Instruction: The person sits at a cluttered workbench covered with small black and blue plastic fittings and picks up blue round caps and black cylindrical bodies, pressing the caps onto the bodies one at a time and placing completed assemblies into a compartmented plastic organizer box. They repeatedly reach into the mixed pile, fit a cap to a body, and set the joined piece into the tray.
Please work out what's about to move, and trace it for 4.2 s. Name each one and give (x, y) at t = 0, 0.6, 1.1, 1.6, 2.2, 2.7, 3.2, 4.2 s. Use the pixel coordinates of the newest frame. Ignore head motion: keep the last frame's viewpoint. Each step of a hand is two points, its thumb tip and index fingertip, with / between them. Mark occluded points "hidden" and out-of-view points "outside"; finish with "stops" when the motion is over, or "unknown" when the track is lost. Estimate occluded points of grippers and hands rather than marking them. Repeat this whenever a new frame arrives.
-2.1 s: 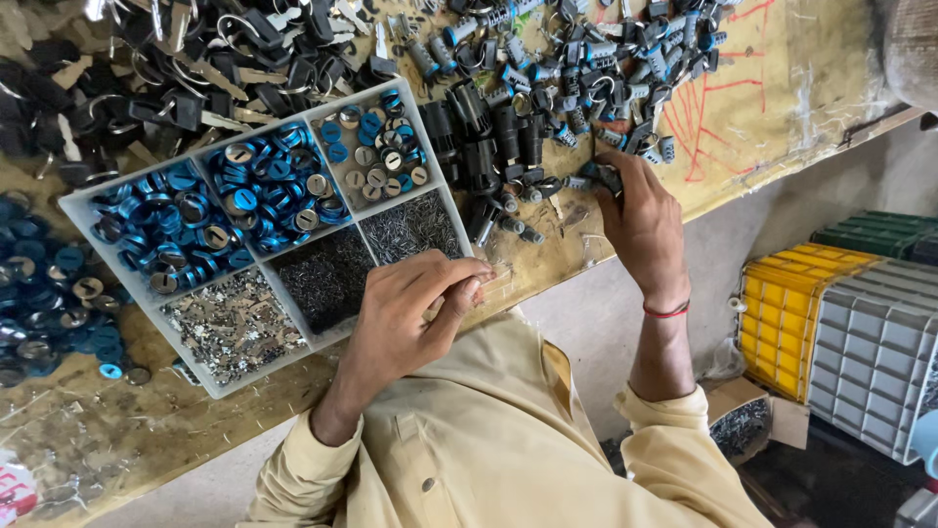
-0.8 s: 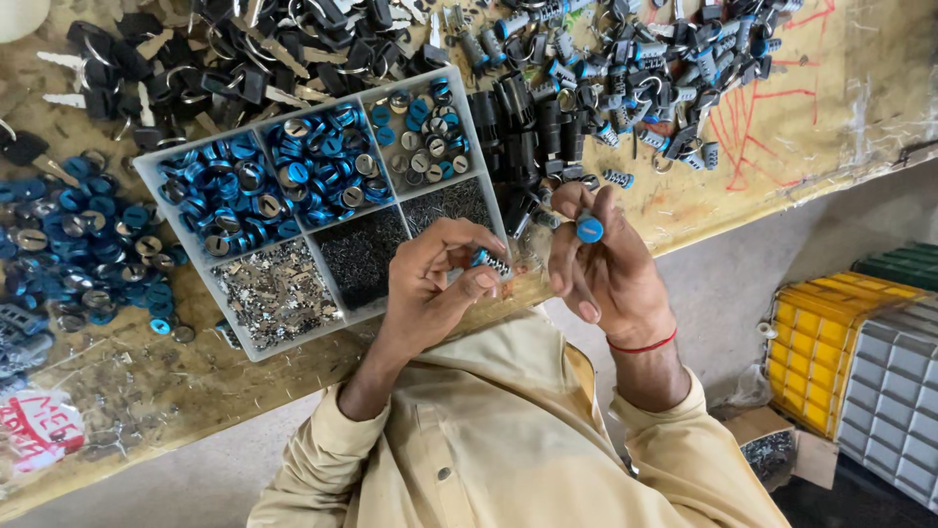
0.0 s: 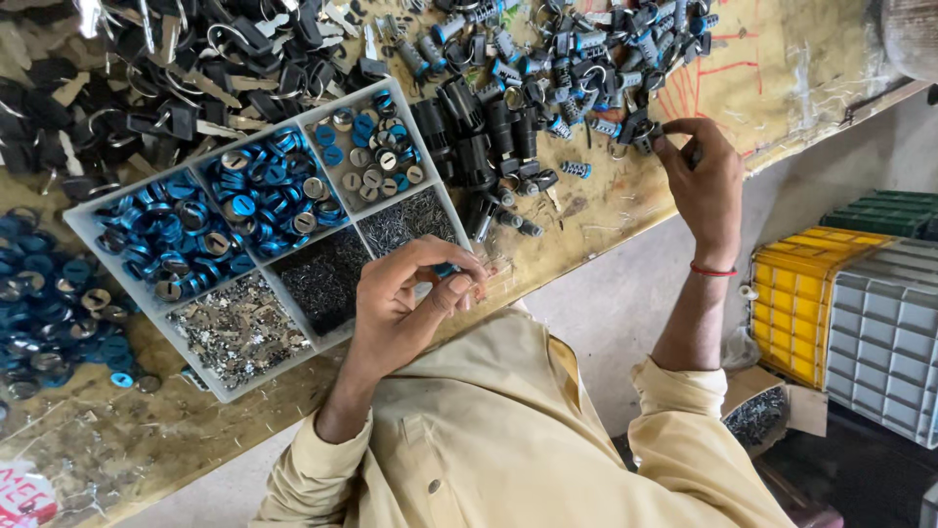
blue-capped lock cylinder: (447, 273) (451, 269) (432, 255) (431, 258) (438, 266) (400, 243) (405, 248) (416, 261)
blue-capped lock cylinder: (648, 135) (650, 95) (626, 46) (710, 42) (634, 90) (649, 65) (644, 79) (668, 33)
left hand: (467, 279)/(472, 266) (470, 279)/(473, 257) (440, 261)/(446, 245) (443, 267)/(452, 250) (452, 269)/(463, 253) (411, 254)/(408, 222) (387, 240)/(398, 213) (433, 263)/(438, 245)
right hand: (664, 138)/(674, 133) (646, 115)/(659, 95) (609, 78)/(621, 39) (697, 53)/(722, 19) (639, 112)/(649, 73) (653, 91)/(658, 51) (658, 98)/(642, 81) (706, 33)/(673, 3)

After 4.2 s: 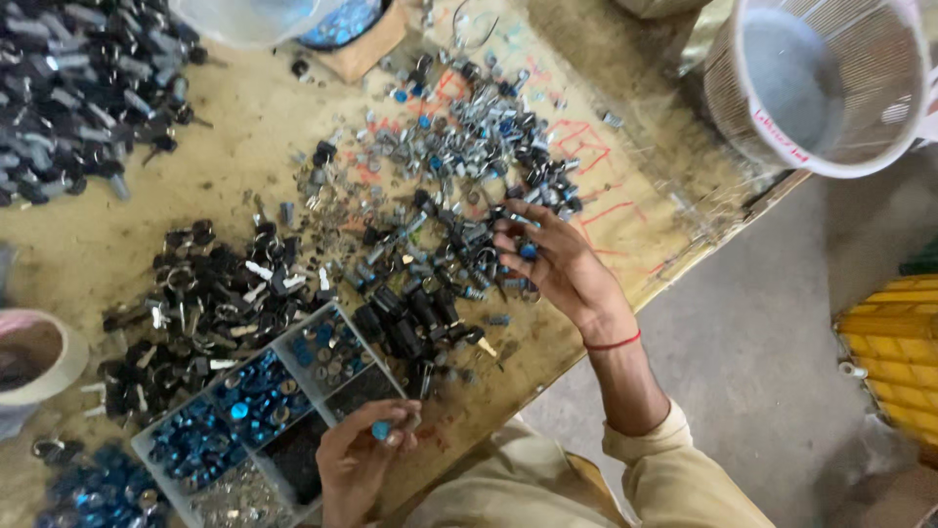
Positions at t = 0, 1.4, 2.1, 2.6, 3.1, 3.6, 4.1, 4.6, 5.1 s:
blue-capped lock cylinder: (384, 430) (298, 501) outside outside (247, 514) (360, 468) (405, 470) hidden hidden
left hand: (399, 428)/(401, 411) (318, 509)/(284, 485) outside outside outside/(238, 515) (352, 485)/(351, 453) (392, 491)/(379, 464) (372, 463)/(380, 454) (376, 473)/(374, 456)
right hand: (539, 217)/(514, 204) (328, 400)/(318, 390) outside outside (215, 524)/outside (377, 480)/(342, 455) (413, 471)/(398, 453) (501, 353)/(512, 346) (521, 324)/(523, 306)

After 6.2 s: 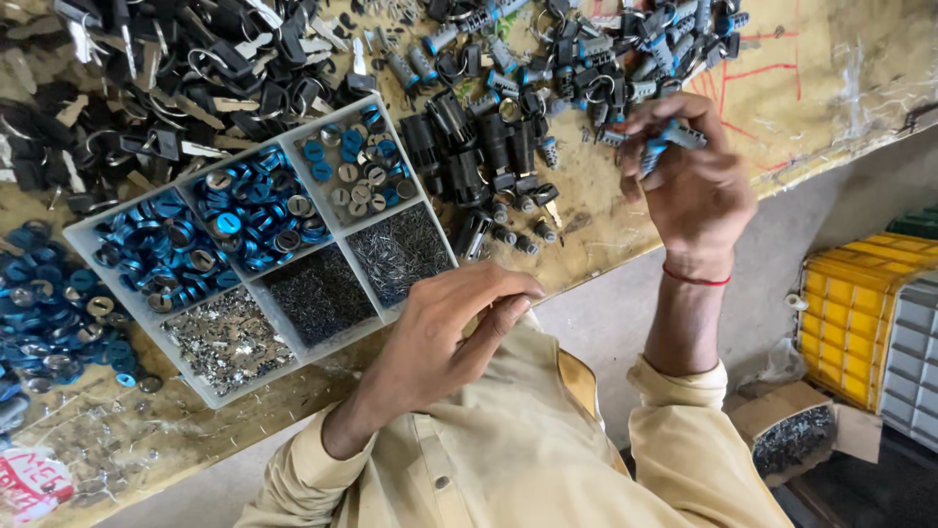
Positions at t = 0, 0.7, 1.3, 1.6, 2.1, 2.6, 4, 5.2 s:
blue-capped lock cylinder: (651, 155) (628, 113) (628, 142) (628, 158) (628, 188) (634, 201) hidden hidden
blue-capped lock cylinder: (683, 136) hidden hidden (646, 76) (633, 122) (638, 142) (637, 136) hidden
blue-capped lock cylinder: hidden hidden hidden (580, 79) (565, 117) (544, 172) hidden hidden
left hand: (523, 304)/(534, 290) (516, 319)/(520, 305) (541, 76)/(562, 45) (560, 79)/(575, 52) (542, 152)/(552, 133) (542, 196)/(565, 153) (524, 241)/(539, 203) (496, 34)/(493, 22)
right hand: (664, 139)/(644, 122) (592, 98)/(606, 80) (585, 78)/(604, 61) (641, 83)/(627, 77) (664, 123)/(610, 125) (676, 135)/(626, 130) (642, 120)/(641, 113) (549, 76)/(544, 61)

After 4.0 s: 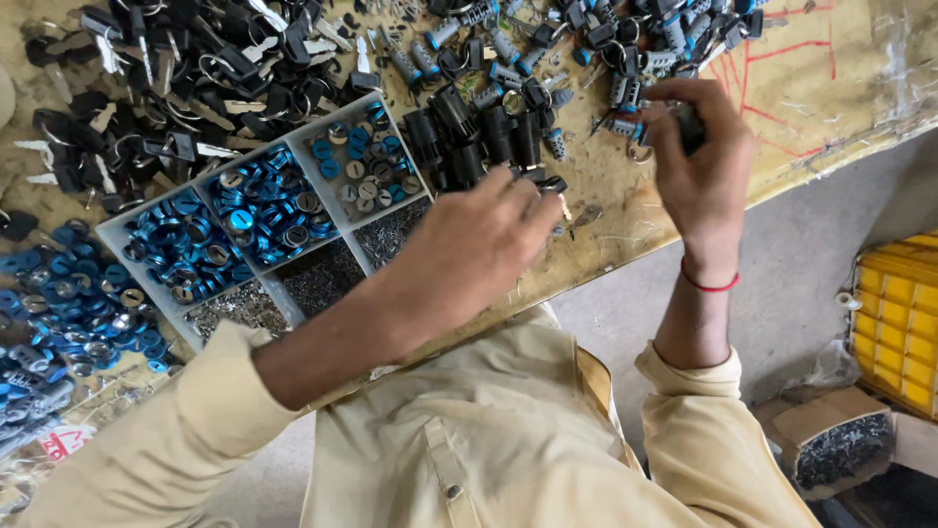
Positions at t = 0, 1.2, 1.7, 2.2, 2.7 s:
blue-capped lock cylinder: hidden hidden (670, 111) (688, 197) hidden
blue-capped lock cylinder: (648, 123) hidden (620, 104) (610, 166) (597, 168)
blue-capped lock cylinder: hidden hidden (520, 85) (558, 183) (543, 203)
left hand: (530, 234)/(544, 195) (504, 25)/(500, 13) (506, 85)/(523, 61) (542, 190)/(569, 161) (523, 215)/(552, 178)
right hand: (653, 106)/(652, 98) (555, 65)/(548, 49) (601, 113)/(612, 87) (622, 188)/(626, 162) (610, 184)/(624, 171)

